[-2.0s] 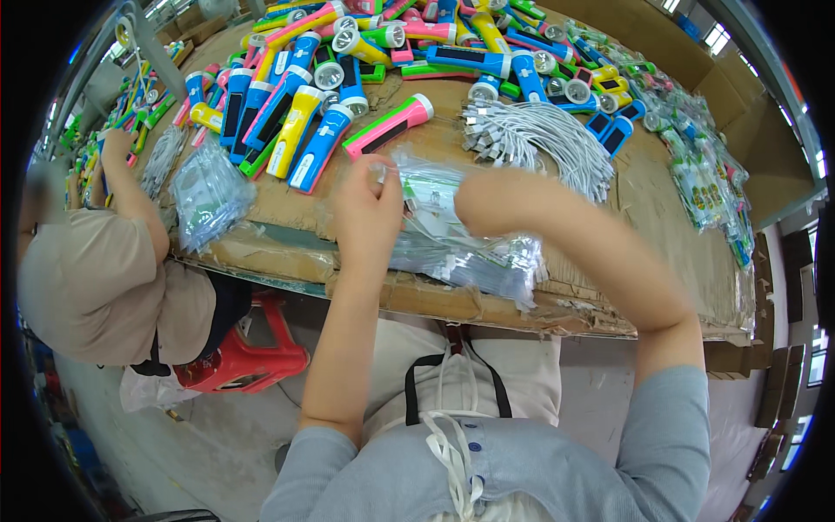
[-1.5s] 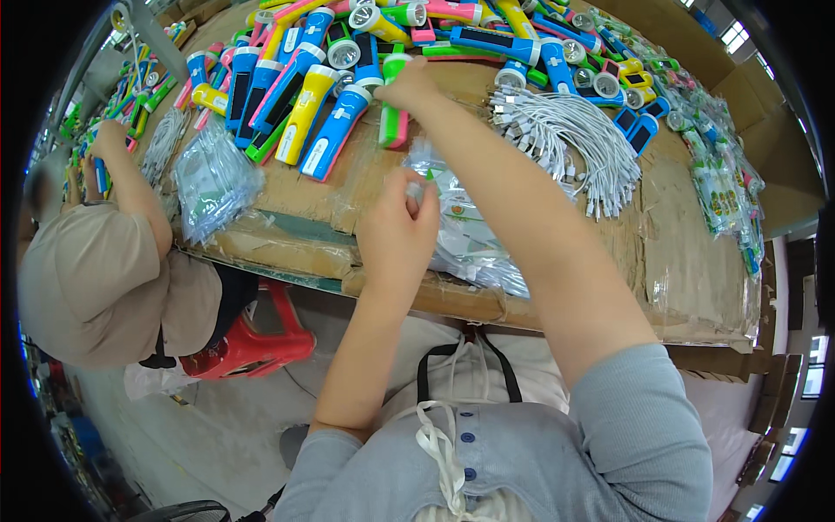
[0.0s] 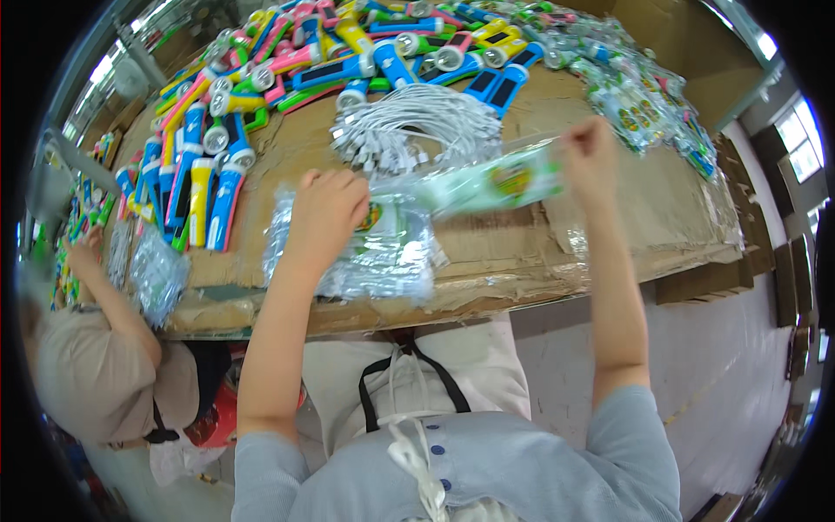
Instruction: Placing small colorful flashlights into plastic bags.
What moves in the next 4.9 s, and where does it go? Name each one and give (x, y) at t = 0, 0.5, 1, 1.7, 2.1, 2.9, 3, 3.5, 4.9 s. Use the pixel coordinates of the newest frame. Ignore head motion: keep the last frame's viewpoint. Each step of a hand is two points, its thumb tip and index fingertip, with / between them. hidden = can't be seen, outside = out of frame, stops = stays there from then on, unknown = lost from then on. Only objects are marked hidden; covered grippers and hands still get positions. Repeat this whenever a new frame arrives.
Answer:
pink and green flashlight: (496, 184) (623, 139) stops
yellow and blue flashlight: (506, 89) (506, 89) (506, 89) (506, 89) (506, 89) (506, 89) (506, 89) (506, 89) (487, 78)
clear printed plastic bag: (493, 180) (626, 133) stops
clear printed plastic bag: (365, 222) (365, 222) (368, 227) (362, 222) (355, 227) (351, 232) (350, 232) (351, 234) (377, 229)
white USB cable: hidden hidden hidden hidden hidden (423, 133) (423, 121) (330, 213) (379, 232)
left hand: (364, 201)/(357, 197) (352, 204)/(345, 195) (358, 205)/(350, 203) (360, 204)/(353, 202) (355, 212)/(356, 205) (339, 264)/(319, 254) (327, 242)/(298, 229) (296, 220)/(277, 204) (322, 215)/(316, 210)
right hand: (568, 139)/(577, 134) (487, 146)/(487, 127) (433, 190)/(439, 183) (375, 199)/(376, 195) (368, 196)/(370, 191) (413, 133)/(421, 125) (412, 121)/(422, 122) (358, 245)/(374, 241) (495, 88)/(499, 72)

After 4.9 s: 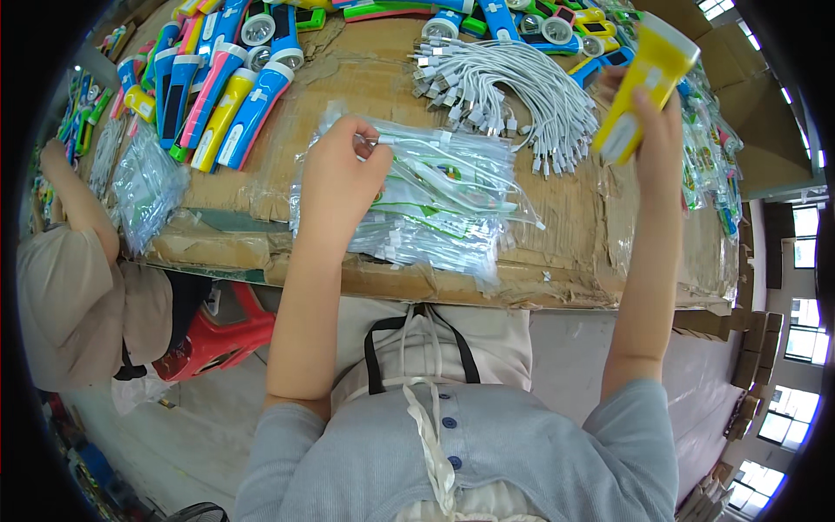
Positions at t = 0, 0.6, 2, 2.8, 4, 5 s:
yellow and blue flashlight: (642, 91) (436, 175) (399, 162) (447, 178) (678, 200) (678, 200)
clear printed plastic bag: (437, 180) (418, 184) (410, 173) (456, 188) (681, 197) (681, 197)
left hand: (386, 150)/(377, 141) (398, 156)/(389, 138) (415, 164)/(416, 135) (466, 168)/(470, 158) (413, 154)/(408, 145) (419, 158)/(417, 153)
right hand: (623, 92)/(622, 75) (455, 213)/(456, 164) (479, 173)/(480, 161) (501, 188)/(505, 176) (460, 157)/(461, 138) (437, 163)/(439, 158)

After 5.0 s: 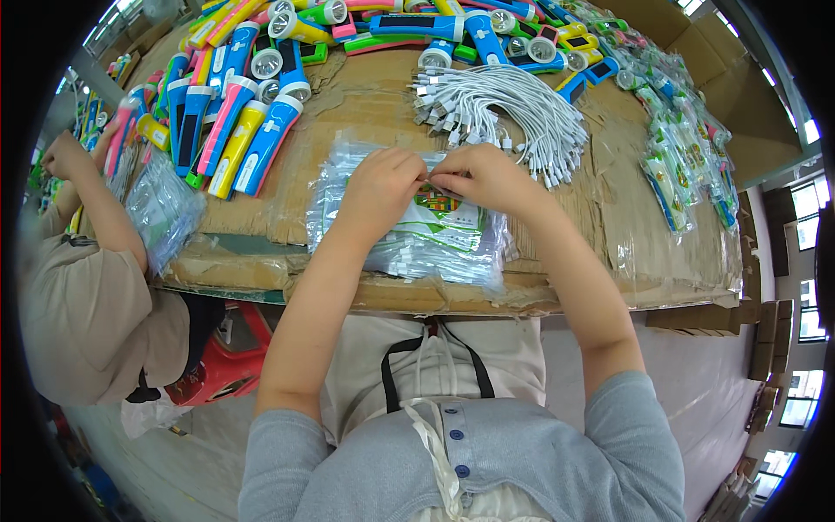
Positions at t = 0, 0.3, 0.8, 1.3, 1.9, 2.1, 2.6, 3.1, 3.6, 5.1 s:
blue and yellow flashlight: (485, 39) (485, 39) (485, 39) (485, 39) (485, 39) (485, 39) (489, 35) (426, 186) (462, 203) (647, 163)
clear printed plastic bag: (420, 205) (422, 206) (420, 200) (422, 221) (404, 216) (417, 207) (408, 184) (400, 207) (455, 215) (650, 162)
white USB cable: hidden hidden hidden (512, 90) (428, 214) (422, 214) (421, 223) hidden hidden hidden
left hand: (420, 182)/(417, 178) (419, 182)/(416, 178) (409, 183)/(405, 177) (399, 267)/(382, 260) (369, 181)/(356, 190) (379, 174)/(364, 183) (366, 190)/(354, 190) (380, 165)/(378, 162) (435, 192)/(427, 164) (420, 188)/(417, 184)
right hand: (437, 185)/(438, 181) (438, 186)/(435, 182) (439, 174)/(436, 153) (500, 91)/(505, 79) (427, 206)/(433, 201) (445, 223)/(448, 220) (491, 52)/(516, 50) (461, 236)/(452, 165) (513, 222)/(512, 202) (531, 162)/(531, 142)

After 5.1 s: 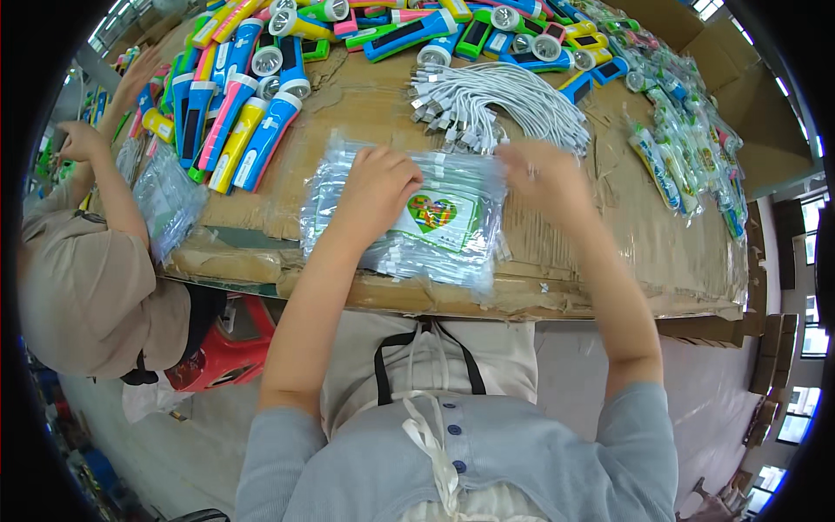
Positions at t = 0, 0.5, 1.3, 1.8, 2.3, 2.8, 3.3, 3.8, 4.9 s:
blue and green flashlight: (410, 35) (410, 35) (410, 35) (410, 35) (410, 35) (410, 35) (410, 35) (426, 39) (397, 175)
clear printed plastic bag: (415, 209) (415, 209) (419, 196) (414, 206) (426, 203) (409, 199) (392, 194) (406, 175) (394, 185)
white USB cable: hidden hidden hidden (534, 103) (488, 94) (420, 175) (389, 191) (407, 194) hidden
left hand: (419, 186)/(415, 182) (421, 186)/(418, 184) (396, 251)/(392, 244) (380, 211)/(364, 196) (401, 155)/(400, 156) (376, 134)/(375, 132) (362, 130)/(363, 134) (367, 133)/(368, 128) (347, 143)/(347, 145)
right hand: (533, 164)/(534, 143) (501, 202)/(510, 194) (453, 173)/(457, 167) (535, 101)/(535, 101) (517, 87)/(519, 78) (457, 200)/(457, 195) (437, 221)/(433, 211) (468, 32)/(437, 16) (455, 209)/(439, 172)

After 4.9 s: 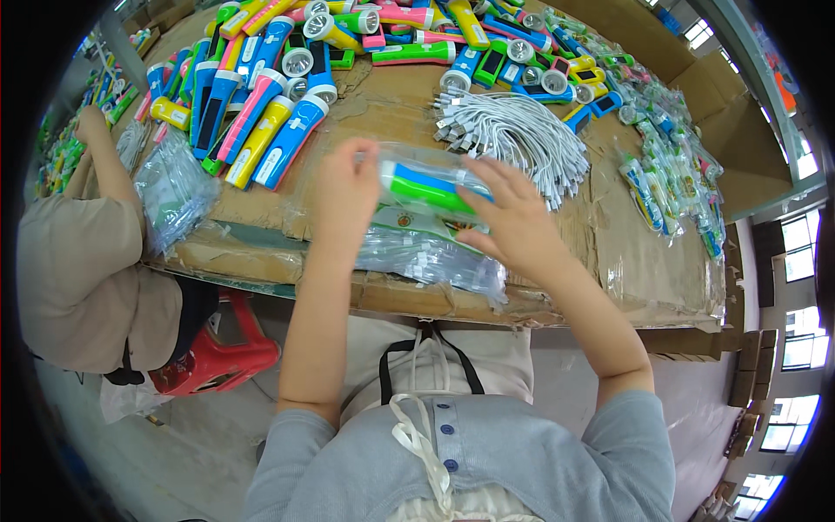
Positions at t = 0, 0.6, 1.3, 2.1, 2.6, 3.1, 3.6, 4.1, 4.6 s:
blue and green flashlight: (431, 187) (462, 211) (606, 238) (638, 192) stops
clear printed plastic bag: (431, 196) (471, 222) (604, 236) (641, 190) stops
white USB cable: hidden hidden hidden hidden hidden hidden hidden (510, 130) (580, 111)
left hand: (380, 152)/(377, 154) (511, 235)/(511, 215) (426, 192)/(431, 179) (434, 196)/(441, 180) (437, 195)/(441, 184) (443, 195)/(442, 188) (442, 204)/(446, 194) (398, 273)/(384, 268) (387, 211)/(381, 205)
right hand: (474, 222)/(465, 188) (514, 224)/(533, 208) (612, 255)/(629, 231) (464, 199)/(466, 190) (461, 202)/(464, 194) (483, 204)/(480, 193) (461, 198)/(459, 193) (493, 144)/(497, 146) (586, 106)/(585, 104)

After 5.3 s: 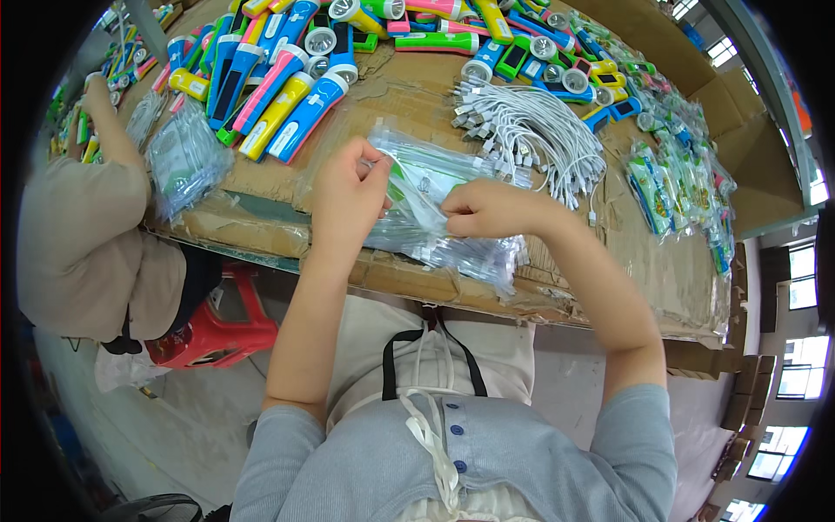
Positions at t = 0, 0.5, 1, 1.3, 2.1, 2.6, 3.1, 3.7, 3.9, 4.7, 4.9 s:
blue and pink flashlight: (308, 116) (308, 116) (315, 82) (400, 65) (441, 136) (438, 191) (472, 203) (475, 201) (480, 203) (664, 244) (672, 256)
clear printed plastic bag: (431, 198) (430, 188) (423, 191) (434, 188) (445, 199) (454, 201) (482, 209) (487, 208) (492, 210) (665, 242) (672, 256)
left hand: (388, 160)/(381, 168) (388, 165)/(394, 154) (404, 172)/(409, 164) (399, 167)/(404, 163) (410, 154)/(412, 164) (412, 152)/(419, 147) (361, 165)/(368, 149) (487, 205)/(486, 198) (503, 204)/(499, 194) (444, 186)/(450, 170) (449, 183)/(457, 168)
right hand: (451, 225)/(461, 226) (371, 143)/(390, 146) (311, 56)/(326, 54) (357, 34)/(364, 59) (426, 160)/(443, 87) (449, 203)/(439, 170) (516, 189)/(514, 180) (503, 203)/(518, 186) (504, 204)/(523, 190) (656, 244)/(674, 237) (540, 195)/(544, 178)

